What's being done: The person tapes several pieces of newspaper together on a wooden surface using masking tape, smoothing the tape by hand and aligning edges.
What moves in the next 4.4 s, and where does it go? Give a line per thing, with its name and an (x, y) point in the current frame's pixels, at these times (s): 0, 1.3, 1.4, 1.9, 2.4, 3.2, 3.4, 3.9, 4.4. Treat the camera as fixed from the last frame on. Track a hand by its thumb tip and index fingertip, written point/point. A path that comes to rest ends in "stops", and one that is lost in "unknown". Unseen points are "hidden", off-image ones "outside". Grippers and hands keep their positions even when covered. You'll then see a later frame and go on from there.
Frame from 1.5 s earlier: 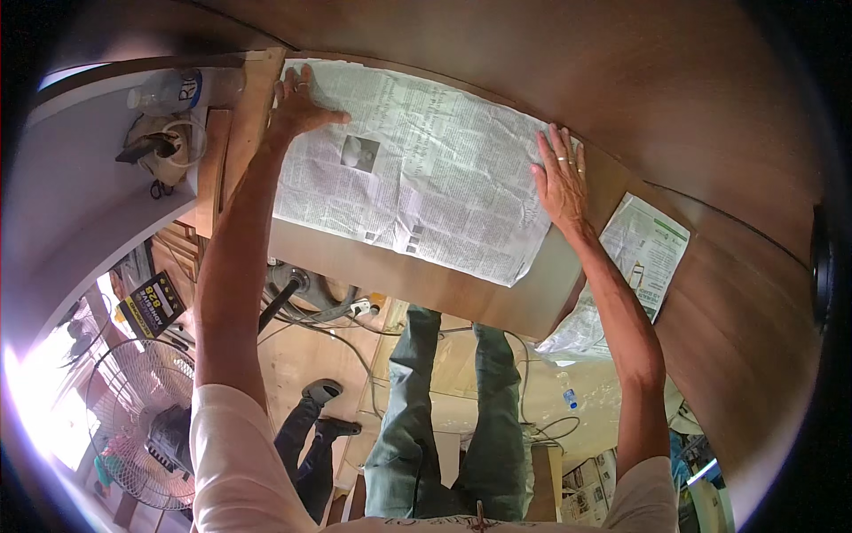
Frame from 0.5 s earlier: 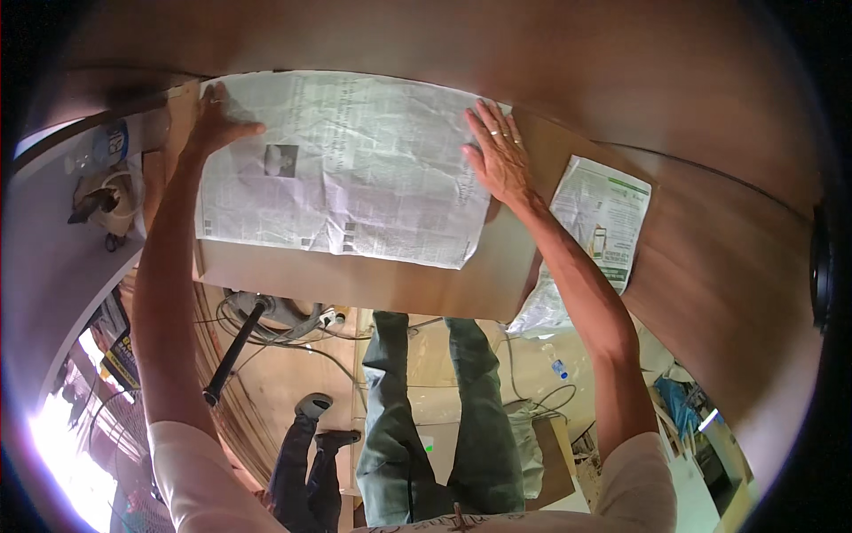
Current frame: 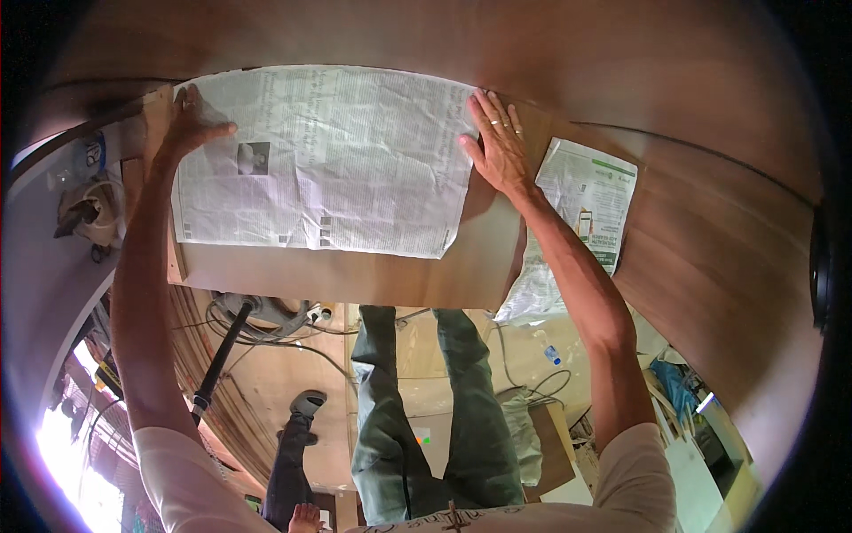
left hand: (230, 130)/(191, 84) (242, 129)/(198, 83) (244, 128)/(200, 82) (248, 127)/(204, 79) (249, 126)/(204, 79) (260, 145)/(206, 119) (301, 248)/(254, 220) unknown

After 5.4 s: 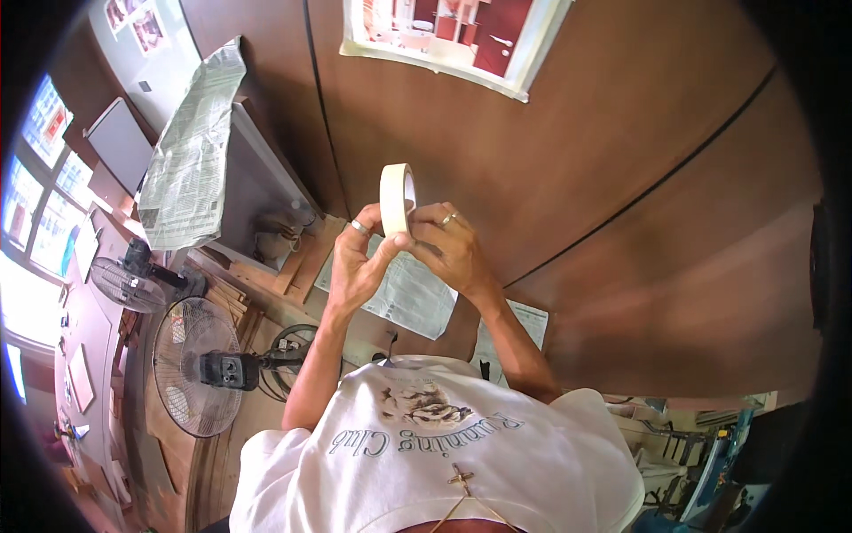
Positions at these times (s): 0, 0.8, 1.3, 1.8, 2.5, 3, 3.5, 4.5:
roll of masking tape: (397, 200) (438, 230) (421, 229) (418, 240) (412, 234) (385, 250) (394, 242) (395, 231)
left hand: (404, 238)/(402, 210) (434, 266)/(442, 251) (430, 266)/(427, 244) (428, 280)/(419, 251) (418, 276)/(411, 258) (413, 283)/(397, 243) (413, 280)/(413, 260) (407, 280)/(396, 238)
right hand: (407, 244)/(410, 228) (448, 263)/(450, 240) (449, 263)/(455, 244) (445, 266)/(456, 222) (437, 253)/(450, 202) (421, 283)/(429, 239) (427, 261)/(435, 217) (417, 272)/(430, 237)

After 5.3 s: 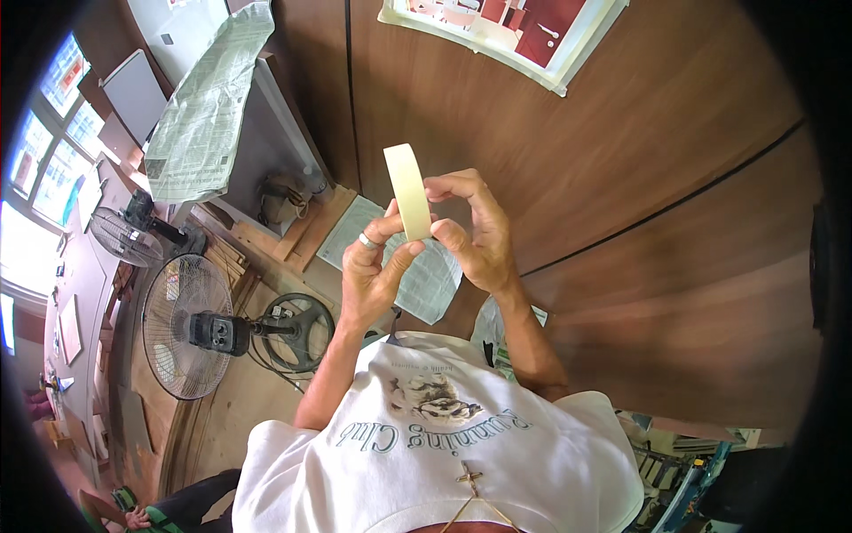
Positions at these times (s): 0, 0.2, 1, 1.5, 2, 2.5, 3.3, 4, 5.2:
roll of masking tape: (407, 193) (405, 194) (395, 226) (408, 243) (438, 254) (468, 292) (493, 325) (489, 342) (509, 313)
left hand: (421, 244)/(419, 222) (418, 249)/(417, 227) (401, 275)/(402, 255) (409, 289)/(412, 272) (435, 296)/(441, 282) (458, 328)/(470, 313) (483, 357)/(493, 349) (480, 369)/(487, 357) (500, 337)/(503, 324)
right hand: (431, 224)/(437, 188) (415, 235)/(421, 199) (417, 254)/(428, 236) (430, 271)/(441, 251) (465, 279)/(474, 260) (493, 310)/(496, 305) (519, 340)/(519, 334) (513, 348)/(518, 345) (534, 318)/(536, 307)

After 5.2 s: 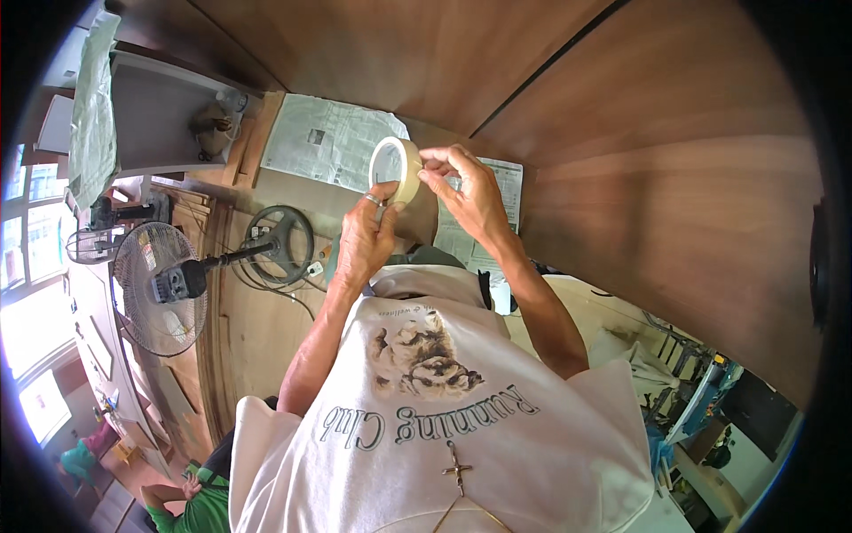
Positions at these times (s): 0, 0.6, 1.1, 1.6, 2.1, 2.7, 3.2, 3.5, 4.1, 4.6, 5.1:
roll of masking tape: (395, 172) (416, 226) (414, 257) (323, 235) (303, 209) (301, 199) (303, 199) (308, 194) (284, 173) stops
left hand: (397, 205)/(397, 187) (413, 227)/(408, 224) (420, 232)/(421, 241) (321, 215)/(327, 222) (295, 200)/(301, 204) (287, 189)/(293, 195) (289, 190)/(293, 191) (286, 186)/(290, 190) (271, 172)/(272, 171) stops
right hand: (428, 172)/(431, 157) (439, 202)/(442, 203) (432, 200)/(435, 199) (345, 173)/(343, 157) (382, 184)/(368, 165) (297, 209)/(301, 200) (302, 203)/(300, 195) (306, 195)/(305, 189) (280, 171)/(287, 173) stops

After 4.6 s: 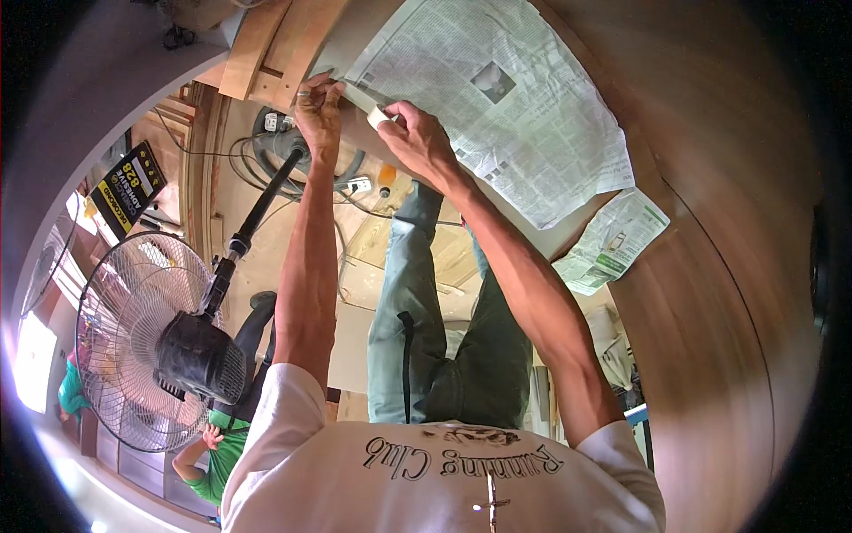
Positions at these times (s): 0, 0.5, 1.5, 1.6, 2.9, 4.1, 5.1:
roll of masking tape: (385, 123) (385, 119) (480, 215) (492, 219) hidden hidden hidden
left hand: (342, 84)/(333, 75) (344, 80)/(331, 76) (321, 87)/(306, 86) (326, 83)/(311, 83) (342, 78)/(320, 80) (364, 99)/(353, 84) (480, 170)/(457, 131)
right hand: (383, 125)/(390, 121) (383, 121)/(391, 117) (466, 200)/(473, 205) (480, 205)/(487, 209) (490, 186)/(504, 185) stops

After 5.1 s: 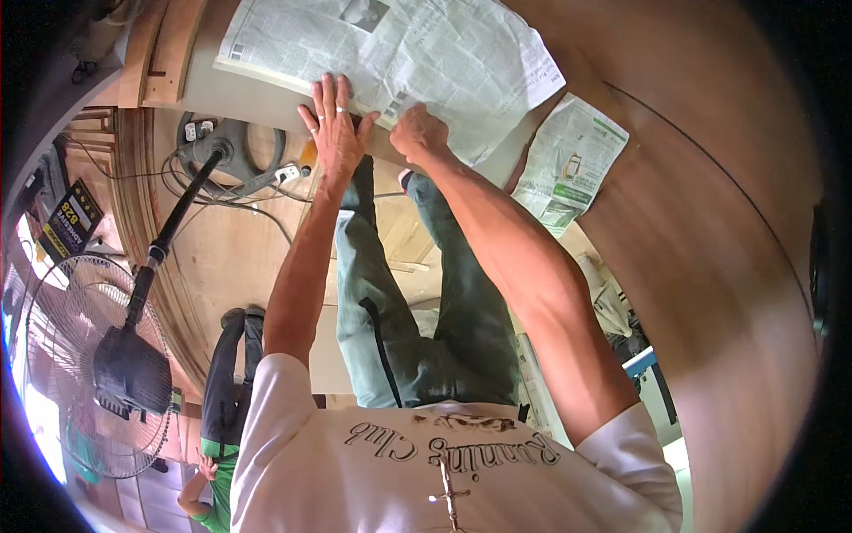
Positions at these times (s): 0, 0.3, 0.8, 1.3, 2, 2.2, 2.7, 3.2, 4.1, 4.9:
left hand: (380, 112)/(343, 76) (377, 112)/(339, 74) (373, 109)/(336, 70) (373, 109)/(350, 72) (422, 131)/(413, 93) stops
right hand: (400, 126)/(417, 121) (425, 152)/(446, 140) (461, 166)/(459, 160) (461, 169)/(469, 172) (469, 180)/(480, 175) (470, 176)/(479, 169) (472, 170)/(481, 166) (469, 162)/(475, 166) (467, 165)/(482, 164) (477, 165)/(491, 162)

